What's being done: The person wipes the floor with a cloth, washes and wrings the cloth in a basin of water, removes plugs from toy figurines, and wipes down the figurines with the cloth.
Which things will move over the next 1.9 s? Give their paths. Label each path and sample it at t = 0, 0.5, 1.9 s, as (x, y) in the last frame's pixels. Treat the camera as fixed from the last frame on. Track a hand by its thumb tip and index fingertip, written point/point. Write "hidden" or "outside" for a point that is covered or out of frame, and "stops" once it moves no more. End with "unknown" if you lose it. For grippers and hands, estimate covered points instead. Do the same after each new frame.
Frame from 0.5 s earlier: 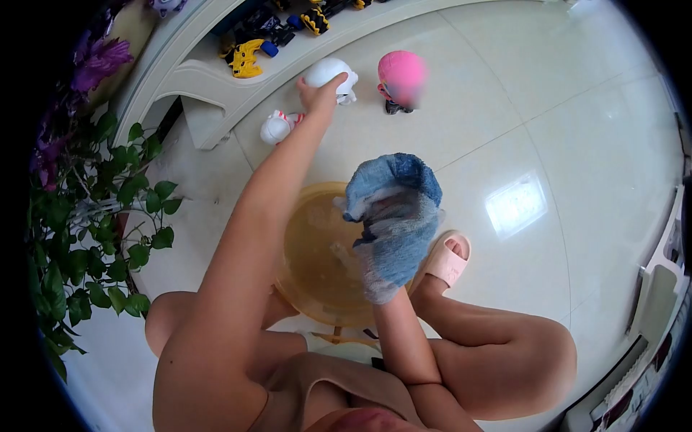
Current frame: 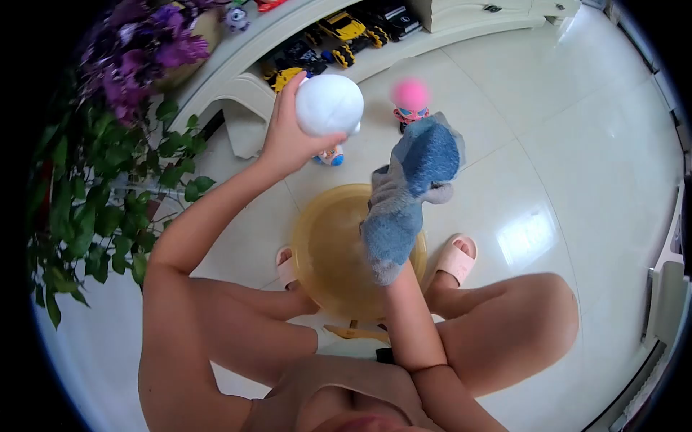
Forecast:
white round-headed figurine: (329, 106) (244, 326) (347, 123)
blue and grey cloth: (409, 194) (341, 296) (429, 207)
left hand: (341, 136)/(304, 76) (292, 343)/(198, 306) (359, 126)/(322, 108)
right hand: (362, 203)/(366, 193) (288, 273)/(289, 239) (408, 199)/(414, 190)

